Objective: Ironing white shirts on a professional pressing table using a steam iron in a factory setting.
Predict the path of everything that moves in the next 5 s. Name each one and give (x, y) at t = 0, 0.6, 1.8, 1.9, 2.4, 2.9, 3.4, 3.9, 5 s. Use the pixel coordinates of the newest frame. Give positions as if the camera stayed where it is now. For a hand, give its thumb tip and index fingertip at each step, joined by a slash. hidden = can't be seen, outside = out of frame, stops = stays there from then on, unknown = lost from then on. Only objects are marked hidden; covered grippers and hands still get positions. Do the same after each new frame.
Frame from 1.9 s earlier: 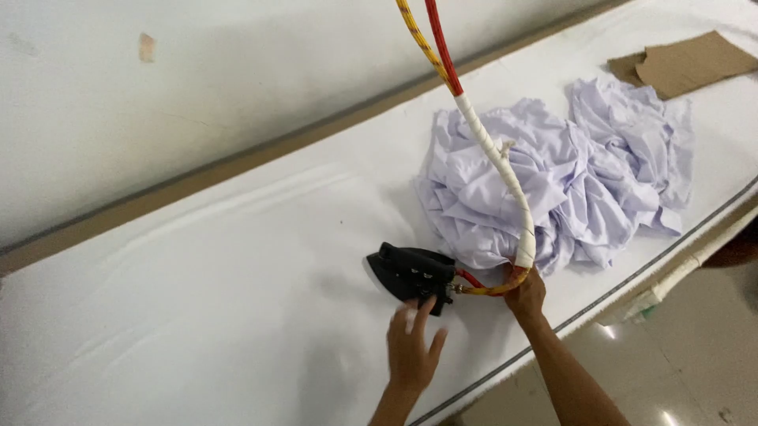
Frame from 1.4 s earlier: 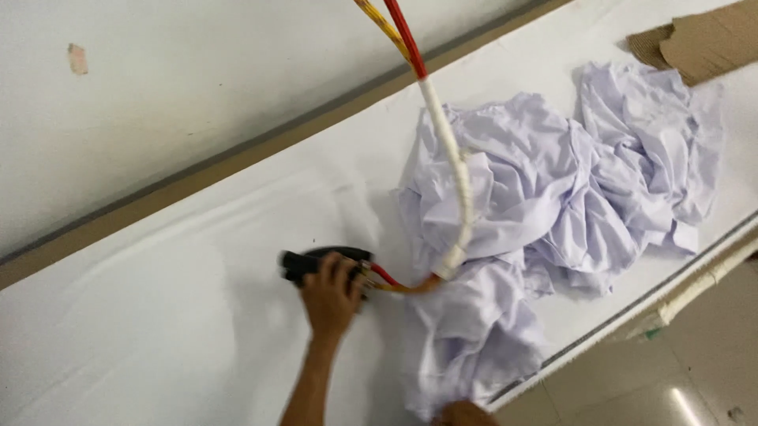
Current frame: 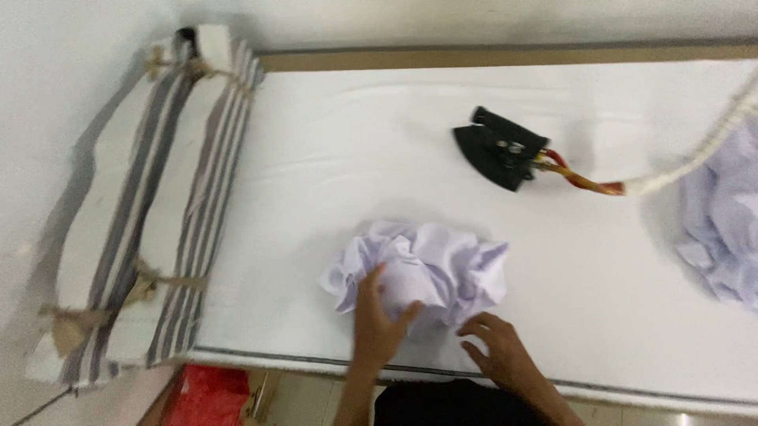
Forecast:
white short-sleeved shirt: (417, 272) (413, 275) (431, 281) (432, 284) (436, 286) (431, 288) (430, 344) outside (422, 323)
left hand: (420, 302)/(385, 266) (374, 301)/(380, 280) (430, 313)/(426, 307) (449, 314)/(440, 307) (413, 324)/(408, 327) (443, 354)/(458, 355) (432, 406)/(419, 370) unknown
right hand: (461, 342)/(459, 335) (477, 301)/(470, 282) (487, 318)/(494, 296) (499, 308)/(502, 307) (517, 327)/(531, 331) (449, 377)/(461, 391) (511, 343)/(495, 334) outside (534, 289)/(538, 297)

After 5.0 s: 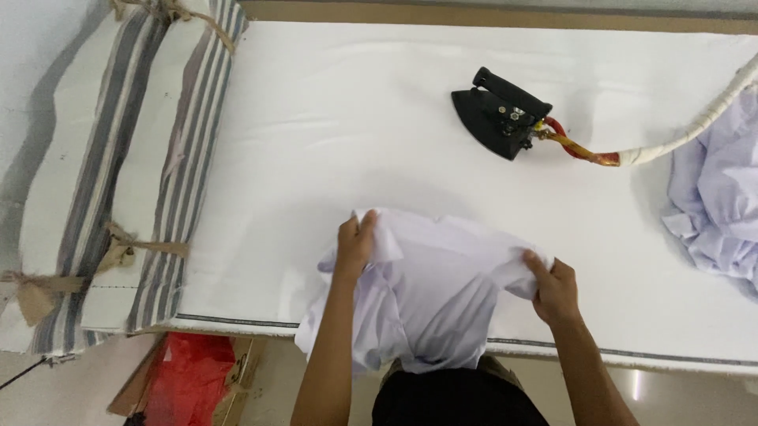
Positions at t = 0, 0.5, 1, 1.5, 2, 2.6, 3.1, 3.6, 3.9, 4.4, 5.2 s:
black steam iron: (499, 115) (499, 115) (499, 115) (499, 115) (499, 115) (499, 115) (499, 115) (499, 115) (484, 114) (529, 228) (413, 203)
white short-sleeved shirt: (415, 290) (428, 278) (429, 284) (431, 273) (429, 281) (431, 273) (427, 269) (432, 262) (432, 262) (413, 277) (406, 281)
left hand: (368, 218)/(371, 231) (391, 209)/(387, 214) (429, 228)/(413, 208) (487, 257)/(482, 229) (495, 244)/(484, 218) (503, 240)/(483, 208) (512, 267)/(522, 247) (498, 268)/(506, 251) (403, 247)/(395, 235) (400, 215)/(388, 216) (368, 204)/(344, 190)
right hand: (524, 257)/(527, 265) (505, 243)/(519, 221) (515, 255)/(517, 258) (508, 232)/(517, 221) (520, 230)/(526, 233) (520, 242)/(543, 222) (525, 221)/(529, 221) (491, 110)/(506, 83) (487, 106)/(505, 113) (514, 225)/(539, 229) (388, 199)/(414, 192)

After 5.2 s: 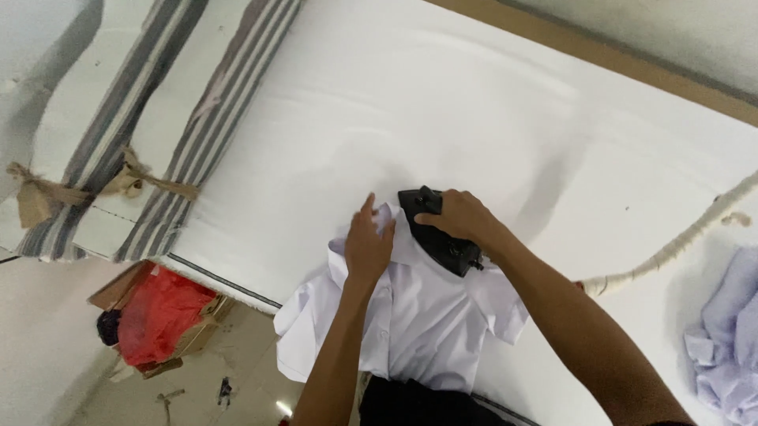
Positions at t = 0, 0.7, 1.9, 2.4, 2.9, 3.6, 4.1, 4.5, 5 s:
black steam iron: (438, 232) (546, 304) (619, 216) (619, 216) (619, 216) (619, 216) (517, 276) (487, 256) (405, 313)
white short-sleeved shirt: (403, 314) (415, 308) (493, 359) outside (540, 367) (558, 357) (546, 370) (527, 368) (528, 355)
left hand: (392, 220)/(373, 194) (442, 223)/(431, 191) outside/(398, 403) outside/(477, 406) (459, 277)/(446, 255) (448, 275)/(433, 265) (434, 337)/(409, 312) (420, 344)/(387, 308) (395, 358)/(365, 348)
right hand: (415, 220)/(443, 220) (533, 288)/(557, 303) (570, 380)/(565, 392) (736, 411)/(742, 401) (557, 267)/(570, 263) (612, 189)/(646, 183) (510, 253)/(526, 254) (472, 263)/(487, 247) (368, 315)/(389, 296)

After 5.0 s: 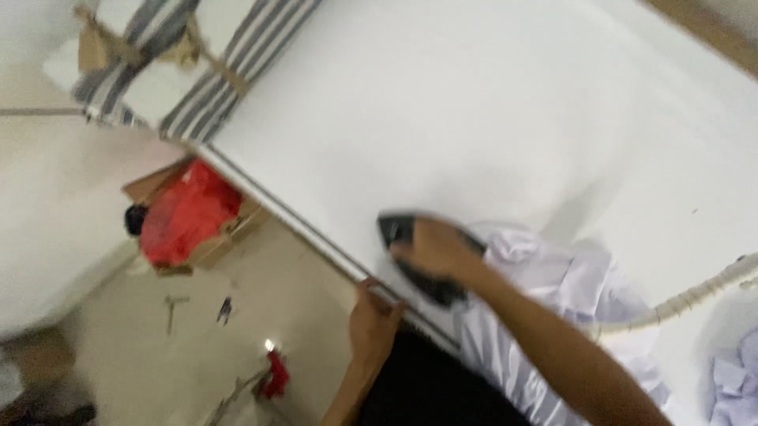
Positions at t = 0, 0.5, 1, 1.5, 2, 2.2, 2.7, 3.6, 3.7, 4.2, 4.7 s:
black steam iron: (426, 256) (460, 224) (564, 212) (532, 267) (570, 141) (604, 124) (608, 129) stops
white short-sleeved shirt: (545, 319) (545, 319) (550, 347) (588, 338) (553, 310) (551, 313) (540, 352) (472, 259) (473, 254) (472, 261) (469, 266)
left hand: (404, 298)/(376, 282) (424, 279)/(424, 261) (498, 233)/(492, 222) (520, 226)/(508, 223) (501, 230)/(492, 219) (511, 237)/(501, 218) (466, 262)/(456, 254) (372, 160)/(354, 133) (380, 174)/(368, 153) (379, 271)/(372, 261) (349, 262)/(343, 257)
right hand: (391, 246)/(414, 236) (429, 207)/(446, 195) (567, 228)/(593, 226) (544, 237)/(559, 255) (579, 104)/(601, 106) (638, 151)/(667, 129) (643, 413)/outside (598, 332)/(636, 344) (584, 328)/(608, 338) (506, 359)/(507, 368) (515, 386)/(517, 383)

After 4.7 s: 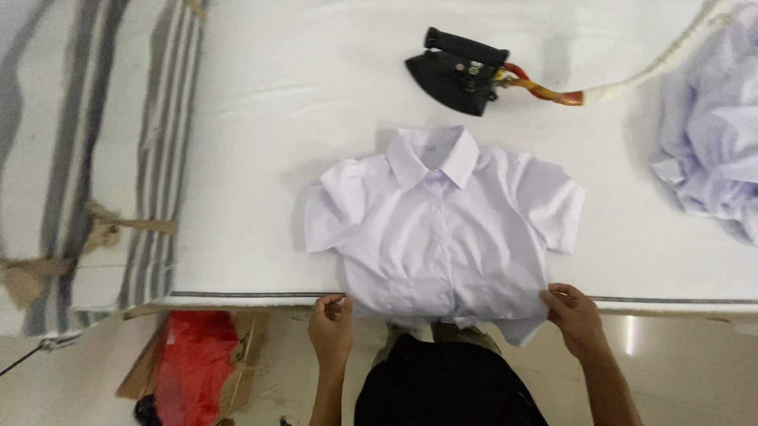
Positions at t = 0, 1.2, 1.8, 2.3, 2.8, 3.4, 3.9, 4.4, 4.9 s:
black steam iron: (457, 72) (457, 72) (445, 68) (448, 131) (409, 132) (446, 235) (451, 249) (563, 161) (624, 130)
white short-sleeved shirt: (444, 234) (441, 242) (446, 255) (446, 255) (446, 255) (433, 244) (437, 240) (438, 223) (447, 214)
left hand: (350, 299)/(344, 299) (415, 165)/(403, 148) (413, 136)/(396, 126) (427, 164)/(399, 137) (417, 185)/(417, 172) (439, 175)/(429, 169) (439, 169)/(429, 165) (380, 145)/(368, 134) (365, 155)/(357, 161)
right hand: (543, 295)/(543, 292) (453, 157)/(459, 145) (433, 51)/(442, 53) (421, 108)/(447, 111) (384, 111)/(408, 110) (433, 208)/(449, 216) (427, 226)/(450, 236) (558, 117)/(574, 151) (508, 160)/(515, 145)

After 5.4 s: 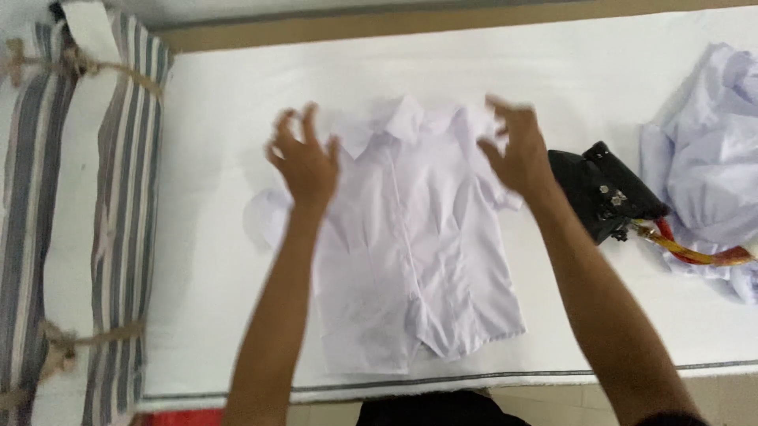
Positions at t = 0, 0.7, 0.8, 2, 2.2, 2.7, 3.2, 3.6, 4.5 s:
black steam iron: (602, 192) (602, 192) (602, 192) (525, 264) (501, 241) (524, 331) (485, 342) (463, 348) (441, 284)
white short-sleeved shirt: (403, 237) (398, 241) (403, 247) (418, 243) (418, 243) (418, 243) (406, 237) (404, 253) (397, 247)
left hand: (334, 144)/(312, 114) (495, 187)/(488, 173) (493, 178)/(487, 164) (540, 339)/(539, 324) (541, 348)/(538, 329) (437, 350)/(431, 332) (394, 339)/(391, 339) (399, 332)/(395, 331) (425, 351)/(427, 340)
right hand: (482, 144)/(492, 113) (520, 339)/(515, 326) (524, 335)/(519, 328) (505, 235)/(526, 236) (480, 217)/(504, 225) (503, 343)/(514, 322) (466, 372)/(471, 336) (428, 347)/(452, 334) (416, 266)/(441, 272)

